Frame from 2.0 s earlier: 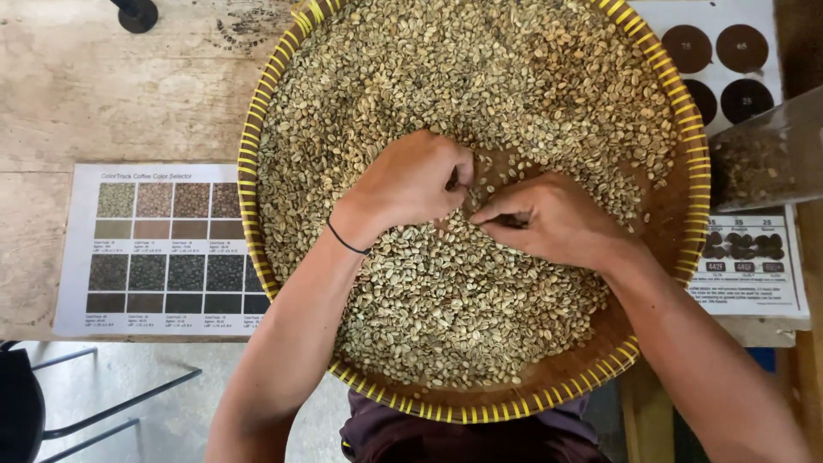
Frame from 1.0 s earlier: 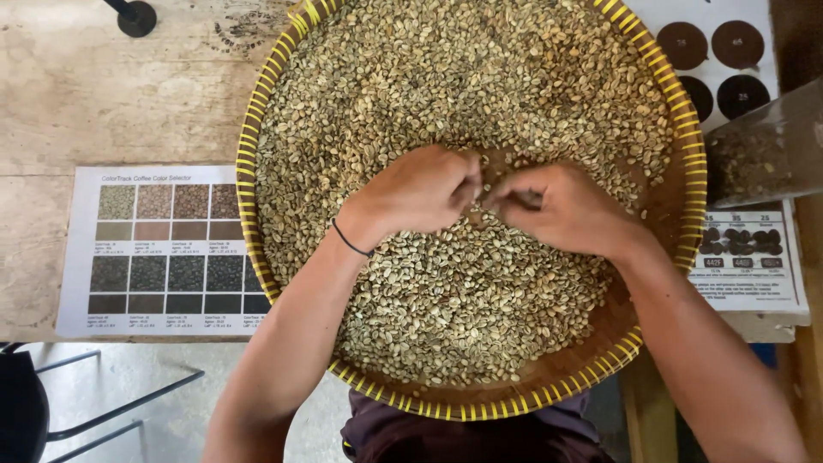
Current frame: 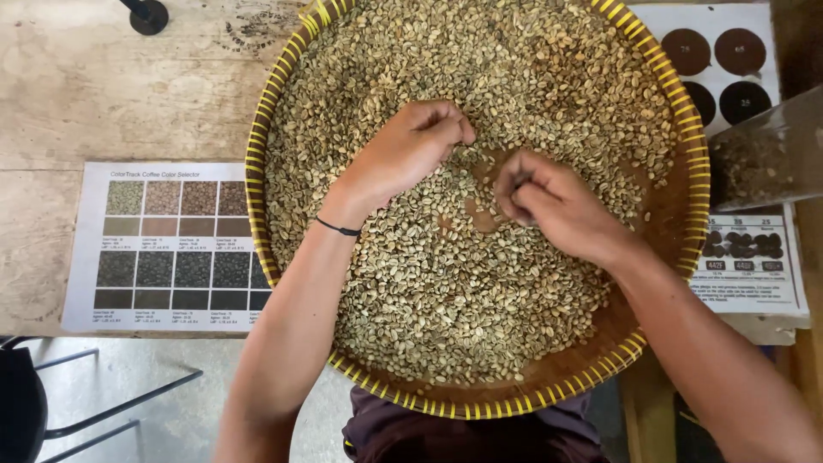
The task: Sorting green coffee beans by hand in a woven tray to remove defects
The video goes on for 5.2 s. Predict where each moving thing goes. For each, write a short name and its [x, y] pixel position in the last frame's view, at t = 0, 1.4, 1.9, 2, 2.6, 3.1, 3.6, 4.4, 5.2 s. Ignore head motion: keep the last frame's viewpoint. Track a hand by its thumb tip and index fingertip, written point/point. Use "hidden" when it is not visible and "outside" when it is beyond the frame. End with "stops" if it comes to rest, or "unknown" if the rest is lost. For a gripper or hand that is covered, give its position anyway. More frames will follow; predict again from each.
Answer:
handful of defective coffee beans: hidden hidden [407, 197] [401, 218] hidden hidden hidden hidden hidden
left hand: [454, 129]/[468, 143] [445, 154]/[452, 161] [423, 193]/[429, 187] [420, 217]/[424, 211] [427, 244]/[435, 246] [407, 198]/[419, 212] [442, 248]/[448, 257] [442, 260]/[449, 258] [427, 232]/[431, 229]
right hand: [521, 197]/[498, 194] [474, 211]/[462, 189] [449, 237]/[438, 235] [466, 227]/[450, 226] [485, 219]/[468, 233] [460, 232]/[454, 234] [476, 247]/[469, 240] [497, 208]/[486, 217] [458, 257]/[452, 245]

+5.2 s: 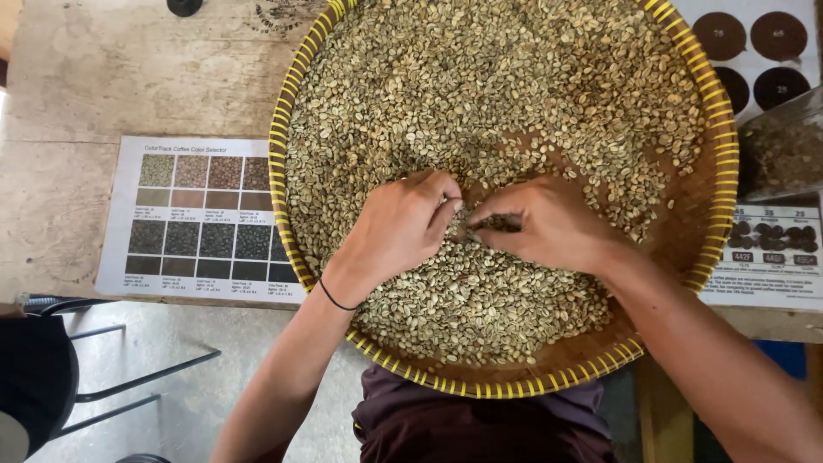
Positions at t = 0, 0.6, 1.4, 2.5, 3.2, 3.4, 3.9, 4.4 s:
handful of defective coffee beans: hidden hidden hidden [476, 168] [599, 199] [677, 182] outside outside
left hand: [449, 204]/[454, 203] [467, 235]/[477, 231] [489, 218]/[495, 216] [479, 136]/[498, 135] [716, 158]/[698, 70] [640, 127]/[631, 89] [598, 235]/[632, 205] [605, 334]/[660, 293]
right hand: [479, 231]/[473, 220] [507, 190]/[507, 189] [544, 176]/[519, 175] [554, 135]/[529, 143] [579, 163]/[579, 165] [646, 175]/[696, 229] outside outside

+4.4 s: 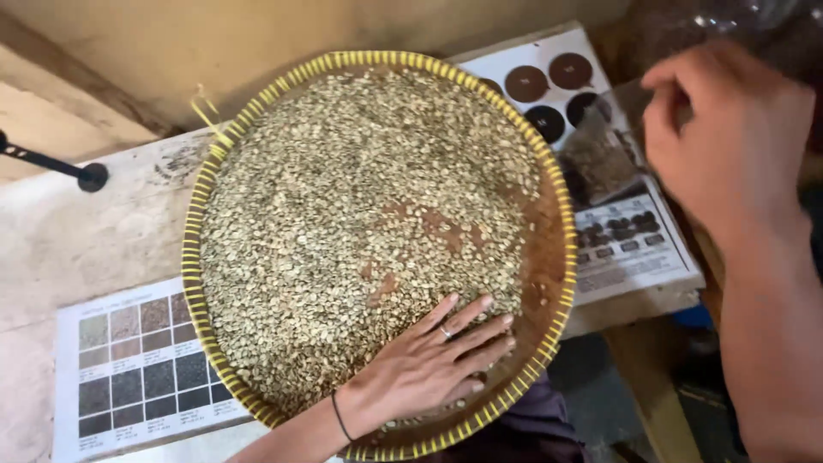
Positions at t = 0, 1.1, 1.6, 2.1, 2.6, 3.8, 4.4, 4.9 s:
pile of green coffee beans: [366, 238] [363, 256] [354, 258] [340, 264] [342, 260] [358, 257] [349, 258] [349, 258]
left hand: [484, 388]/[515, 339] [357, 293]/[394, 263] [288, 300]/[298, 262] [240, 326]/[263, 269] [222, 334]/[259, 279] [335, 337]/[337, 322] [340, 333]/[336, 330] [342, 329]/[344, 319]
right hand: [674, 87]/[653, 85] [489, 393]/[475, 401] [449, 415]/[428, 433] [334, 409]/[290, 366] [371, 252]/[356, 223] [391, 359]/[374, 345] [400, 337]/[382, 324] [391, 343]/[382, 331]

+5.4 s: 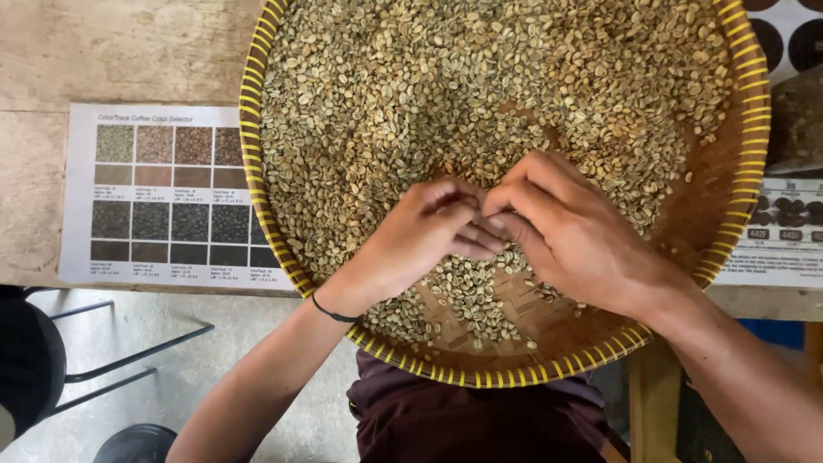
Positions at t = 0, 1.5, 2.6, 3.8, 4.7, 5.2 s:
left hand: [474, 211]/[500, 213] [470, 244]/[489, 244] [425, 210]/[442, 208] [402, 205]/[410, 215] [343, 144]/[364, 160] [390, 190]/[404, 185]
right hand: [501, 228]/[494, 210] [530, 256]/[513, 247] [491, 246]/[489, 242] [444, 235]/[420, 223] [481, 141]/[449, 113] [586, 225]/[542, 199]

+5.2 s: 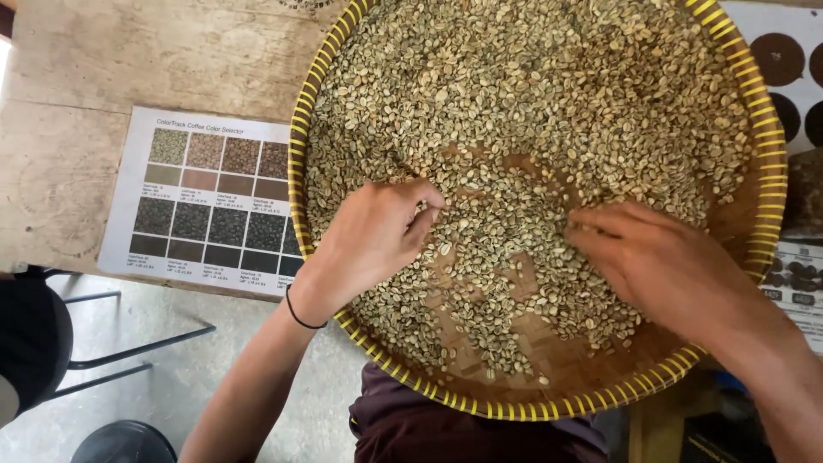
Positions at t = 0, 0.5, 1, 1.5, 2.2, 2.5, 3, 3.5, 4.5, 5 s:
small bunch of dark coffee beans: hidden hidden hidden [395, 197] [409, 215] [422, 216] [443, 218] [465, 221] hidden hidden
left hand: [427, 217]/[441, 214] [412, 233]/[426, 234] [399, 179]/[400, 205] [406, 163]/[411, 166] [413, 194]/[444, 186] [431, 201]/[450, 199] [427, 213]/[443, 219] [480, 187]/[494, 199] [405, 144]/[430, 152] [397, 148]/[421, 156]
right hand: [607, 268]/[567, 239] [508, 226]/[485, 212] [446, 224]/[437, 218] [450, 230]/[445, 225] [477, 224]/[465, 221] [488, 214]/[477, 214] [510, 194]/[506, 187] [484, 219]/[475, 202] [517, 241]/[495, 234] [476, 211]/[463, 208]

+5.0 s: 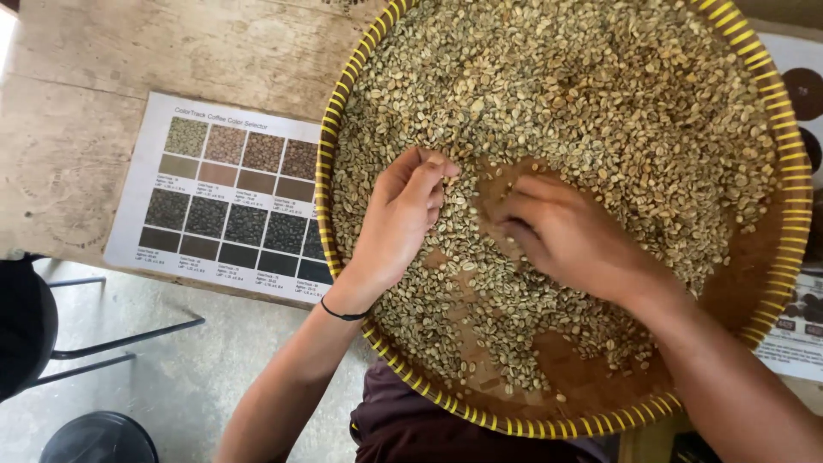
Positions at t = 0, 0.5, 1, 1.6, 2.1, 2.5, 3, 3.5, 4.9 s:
left hand: [437, 164]/[461, 173] [386, 152]/[405, 172] [436, 169]/[449, 189] [464, 202]/[479, 211] [465, 193]/[461, 196] [477, 145]/[468, 176] [495, 164]/[513, 167] [487, 99]/[510, 123] [484, 156]/[495, 154]
right hand: [508, 230]/[493, 226] [397, 282]/[384, 209] [573, 190]/[528, 143] [612, 189]/[587, 165] [575, 161]/[545, 159] [538, 228]/[518, 217] [524, 242]/[519, 224] [612, 110]/[604, 60] [572, 178]/[559, 168]

